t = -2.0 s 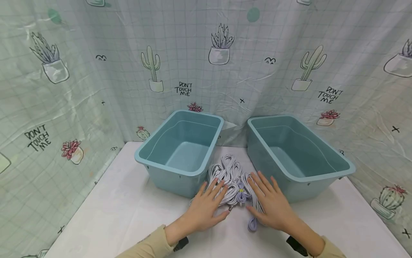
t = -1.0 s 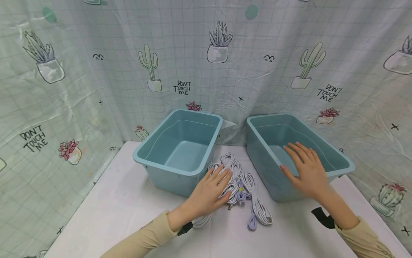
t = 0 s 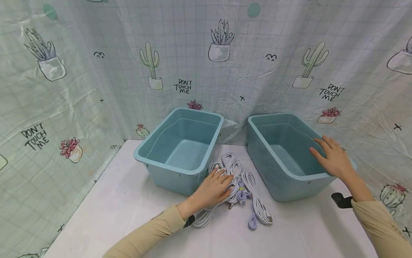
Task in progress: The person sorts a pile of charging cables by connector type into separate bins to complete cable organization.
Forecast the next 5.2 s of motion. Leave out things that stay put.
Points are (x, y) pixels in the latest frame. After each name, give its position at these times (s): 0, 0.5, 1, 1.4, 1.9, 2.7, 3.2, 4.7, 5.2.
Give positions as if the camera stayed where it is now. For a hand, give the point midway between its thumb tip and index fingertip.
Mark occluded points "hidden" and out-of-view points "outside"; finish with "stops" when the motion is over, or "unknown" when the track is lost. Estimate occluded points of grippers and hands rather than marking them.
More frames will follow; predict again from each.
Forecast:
small coiled white cable: (229, 163) (229, 163) (229, 163) (229, 163) (230, 162) (233, 160) (237, 163) (241, 157) (240, 148)
left hand: (230, 183) (227, 183) (234, 164) (233, 162) (233, 170) (236, 170) (237, 169) (235, 158) (237, 151)

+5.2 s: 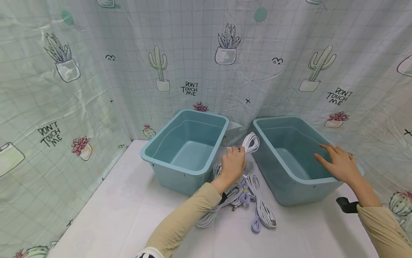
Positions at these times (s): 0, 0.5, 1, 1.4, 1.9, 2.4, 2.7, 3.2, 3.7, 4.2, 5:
small coiled white cable: (245, 150) (248, 136) (237, 119) (218, 113) (193, 116) (183, 123) (184, 126) (186, 127) (192, 163) stops
left hand: (242, 153) (245, 141) (233, 124) (211, 119) (186, 119) (177, 126) (177, 127) (182, 127) (190, 127) (200, 136) (218, 161)

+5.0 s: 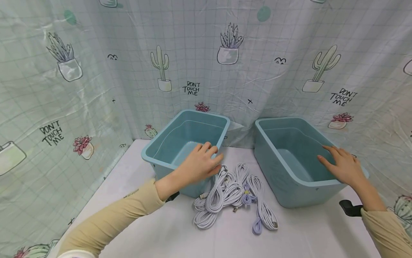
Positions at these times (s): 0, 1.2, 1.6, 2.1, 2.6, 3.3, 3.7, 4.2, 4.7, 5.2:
bundled white cable: (218, 188) (218, 188) (218, 188) (219, 185) (220, 185) (224, 185) (230, 184) stops
left hand: (219, 162) (230, 199) (227, 201) (225, 201) (225, 202) (224, 199) (227, 203) (230, 201) (230, 200) (230, 197)

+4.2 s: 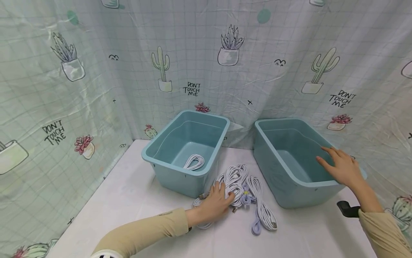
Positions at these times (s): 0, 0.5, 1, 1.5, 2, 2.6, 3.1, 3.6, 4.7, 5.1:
bundled white cable: (227, 185) (228, 184) (230, 183) (234, 178) (238, 166) (229, 150) (209, 138) (194, 131) (192, 126) (194, 158)
left hand: (229, 201) (229, 200) (229, 197) (232, 188) (231, 175) (221, 163) (203, 151) (188, 143) (187, 133) (187, 138)

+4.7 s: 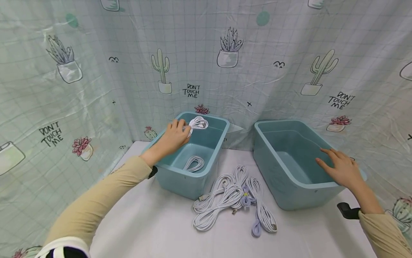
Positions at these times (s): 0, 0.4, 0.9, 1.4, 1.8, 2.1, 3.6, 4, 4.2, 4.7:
bundled white cable: (191, 127) (194, 160) stops
left hand: (187, 134) (187, 139) (189, 139) (194, 144) (199, 151) (209, 158) (227, 208) (225, 208) (225, 208) (226, 204)

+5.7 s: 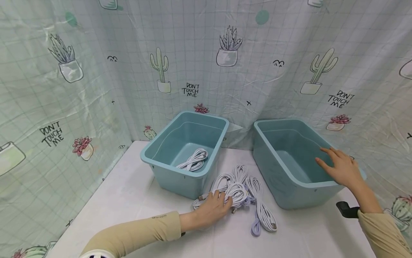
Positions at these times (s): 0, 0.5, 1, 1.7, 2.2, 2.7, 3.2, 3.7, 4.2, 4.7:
large coiled white cable: (221, 202) (226, 195) (229, 192) (236, 187) (243, 175) (249, 148) (230, 138) (205, 136) (189, 122) (190, 121)
left hand: (226, 203) (231, 196) (234, 196) (239, 192) (246, 179) (249, 153) (228, 139) (208, 137) (192, 123) (193, 122)

